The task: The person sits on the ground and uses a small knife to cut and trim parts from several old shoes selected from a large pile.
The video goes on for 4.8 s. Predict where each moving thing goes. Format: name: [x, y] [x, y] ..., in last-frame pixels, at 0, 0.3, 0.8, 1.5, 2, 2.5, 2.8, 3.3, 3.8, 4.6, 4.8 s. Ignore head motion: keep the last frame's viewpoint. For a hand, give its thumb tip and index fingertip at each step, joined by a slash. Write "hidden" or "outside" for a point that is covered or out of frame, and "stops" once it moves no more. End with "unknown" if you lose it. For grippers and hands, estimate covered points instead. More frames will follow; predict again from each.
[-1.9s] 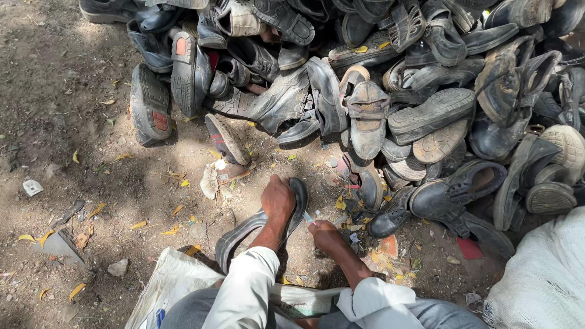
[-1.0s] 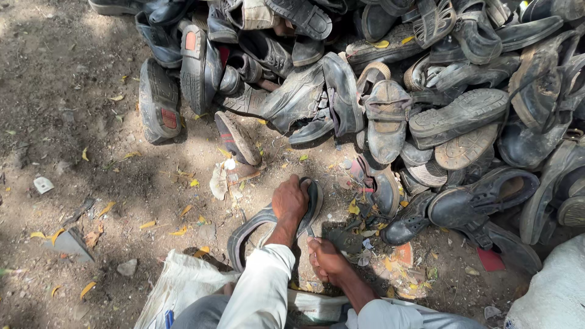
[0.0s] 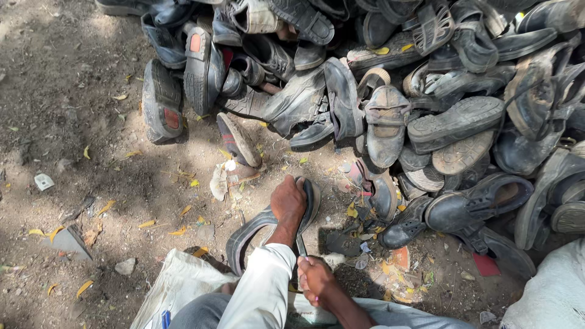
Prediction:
small knife with pink handle: [302, 249] [304, 244] [311, 237] [320, 227] [317, 243] [317, 249] [318, 252] [334, 226] [335, 230] [352, 224] [352, 222]
worn black shoe upper: [273, 218] [276, 217] [286, 215] [295, 215] [294, 218] [294, 216] [297, 206] [184, 165] hidden hidden hidden
dusty brown shoe sole: hidden hidden hidden [297, 192] [298, 195] [300, 193] [301, 202] [303, 216] [303, 216] [282, 189] [288, 181]
left hand: [302, 178]/[293, 187] [291, 179]/[278, 186] [300, 214]/[276, 208] [315, 207]/[303, 198] [315, 205]/[302, 197] [314, 205]/[302, 198] [312, 199]/[298, 197] [190, 172]/[168, 171] [122, 292]/[92, 276] [264, 191]/[274, 199] [291, 205]/[278, 204]
right hand: [300, 261]/[301, 276] [304, 255]/[304, 264] [315, 247]/[313, 252] [321, 233]/[323, 248] [319, 247]/[323, 261] [318, 248]/[319, 263] [320, 269]/[319, 279] [332, 240]/[324, 247] [330, 246]/[328, 253] [348, 242]/[345, 245] [347, 237]/[345, 246]

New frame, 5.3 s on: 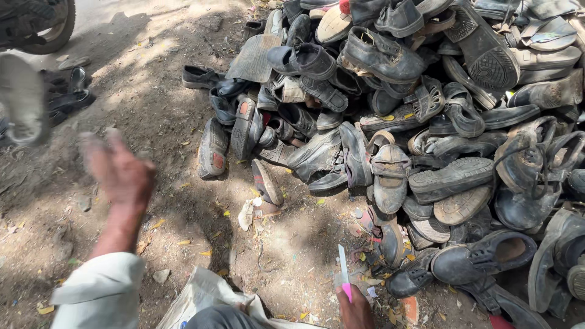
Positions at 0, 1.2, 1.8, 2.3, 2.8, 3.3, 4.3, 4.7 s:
small knife with pink handle: [345, 273] [350, 267] [350, 272] [343, 276] [351, 268] [349, 265] [346, 261] [341, 257]
small black strapped shoe: [329, 182] [329, 240] [331, 249] [327, 253] [331, 255] [324, 252] [323, 248] [320, 247]
dark flat insole: hidden hidden hidden hidden hidden hidden [318, 204] [146, 160]
left hand: [125, 138]/[102, 126] [328, 276]/[324, 258] [318, 255]/[317, 247] [319, 236]/[314, 235] [313, 240]/[315, 236] [305, 252]/[313, 234] [300, 209]/[299, 217] [164, 160]/[168, 162]
right hand: [340, 287]/[339, 288] [342, 282]/[343, 283] [349, 289]/[343, 290] [345, 292]/[345, 297] [352, 288]/[355, 282] [333, 271]/[339, 275] [348, 276]/[344, 282] [345, 273]/[342, 276]

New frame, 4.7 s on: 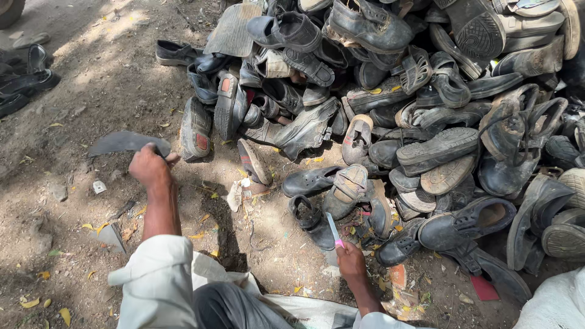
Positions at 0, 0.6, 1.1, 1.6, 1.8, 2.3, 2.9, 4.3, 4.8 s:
small knife with pink handle: [334, 230] [338, 231] [334, 250] [327, 244] [326, 244] [329, 246] [326, 246] hidden [319, 257]
small black strapped shoe: [313, 222] [316, 222] [328, 228] [332, 228] [331, 227] [333, 226] [333, 223] [331, 216] [321, 221]
left hand: [147, 143]/[152, 144] [295, 228]/[297, 215] [318, 236]/[312, 228] [317, 240]/[313, 235] [317, 236]/[314, 233] [323, 236]/[319, 231] [325, 233]/[319, 229] [325, 216]/[316, 218] [311, 250]/[308, 247]
right hand: [338, 245]/[336, 248] [340, 246]/[339, 246] [334, 264]/[337, 262] [325, 253]/[329, 253] [323, 252]/[330, 249] [325, 253]/[330, 252] [325, 248]/[322, 250] [308, 249]/[304, 253] [318, 264]/[317, 264]

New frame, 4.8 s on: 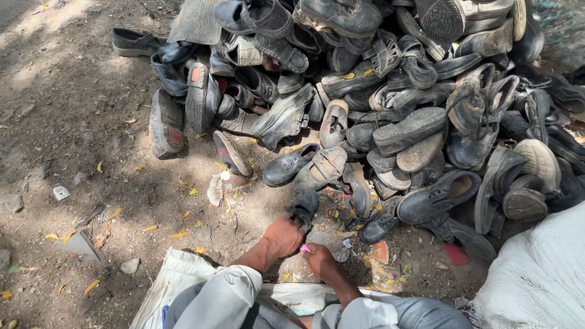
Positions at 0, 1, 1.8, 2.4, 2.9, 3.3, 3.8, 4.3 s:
small knife with pink handle: [304, 247] [317, 248] [320, 252] [330, 237] [308, 232] [305, 227] [307, 238] [302, 248]
small black strapped shoe: [303, 212] [303, 206] [300, 201] [293, 198] [287, 197] [290, 194] [295, 197] [291, 198]
left hand: [296, 241]/[293, 238] [320, 225]/[313, 225] [320, 218]/[312, 220] [310, 217]/[305, 213] [297, 218]/[295, 214] [294, 220]/[294, 212] [296, 220]/[298, 215] [302, 215]/[300, 211]
right hand: [303, 253]/[303, 253] [315, 253]/[316, 253] [319, 262]/[319, 263] [329, 251]/[330, 252] [312, 241]/[311, 250] [306, 233]/[305, 234] [308, 239]/[304, 247] [301, 256]/[304, 256]

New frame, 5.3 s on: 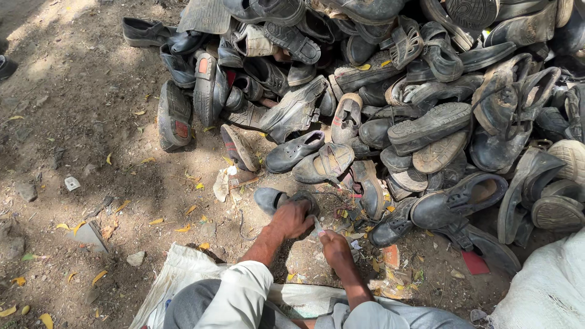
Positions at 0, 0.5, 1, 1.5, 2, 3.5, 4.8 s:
small knife with pink handle: [318, 227] [318, 224] [313, 232] [298, 235] [303, 240] [306, 233] [312, 231]
small black strapped shoe: [285, 203] [286, 206] [287, 201] [283, 198] [282, 204] [293, 212] [305, 202]
left hand: [313, 219]/[306, 213] [316, 212]/[312, 208] [315, 204]/[312, 202] [307, 197]/[306, 198] [307, 216]/[304, 210] [304, 213]/[302, 210] [308, 219]/[304, 213]
right hand: [323, 234]/[321, 232] [318, 225]/[316, 235] [314, 239]/[312, 240] [298, 246]/[297, 245] [301, 249]/[301, 247] [305, 236]/[306, 237] [315, 233]/[317, 245]

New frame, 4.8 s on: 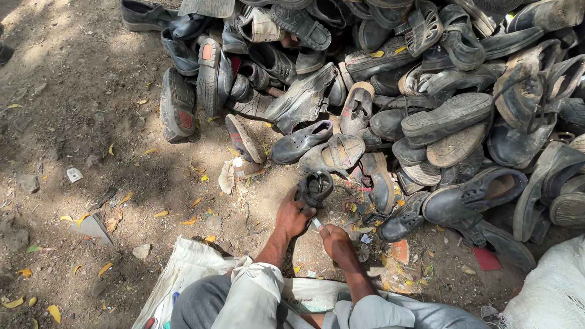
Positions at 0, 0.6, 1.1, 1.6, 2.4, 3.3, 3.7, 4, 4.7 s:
small knife with pink handle: [317, 224] [313, 240] [312, 247] [323, 241] [331, 205] [326, 217] [323, 220] [316, 229] [304, 219]
small black strapped shoe: [311, 195] [308, 191] [308, 190] [310, 193] [310, 181] [322, 184] [325, 186] [318, 182] [325, 185]
left hand: [314, 212]/[309, 206] [313, 208]/[310, 205] [316, 199]/[312, 206] [321, 206]/[308, 200] [319, 200]/[313, 200] [319, 196]/[315, 196] [320, 201]/[317, 199] [313, 196]/[308, 194] [315, 195]/[310, 191]
right hand: [321, 227]/[322, 238] [316, 246]/[317, 258] [309, 253]/[308, 262] [319, 239]/[320, 243] [332, 211]/[333, 203] [325, 219]/[325, 213] [321, 222]/[322, 216] [318, 233]/[315, 226] [303, 221]/[302, 216]

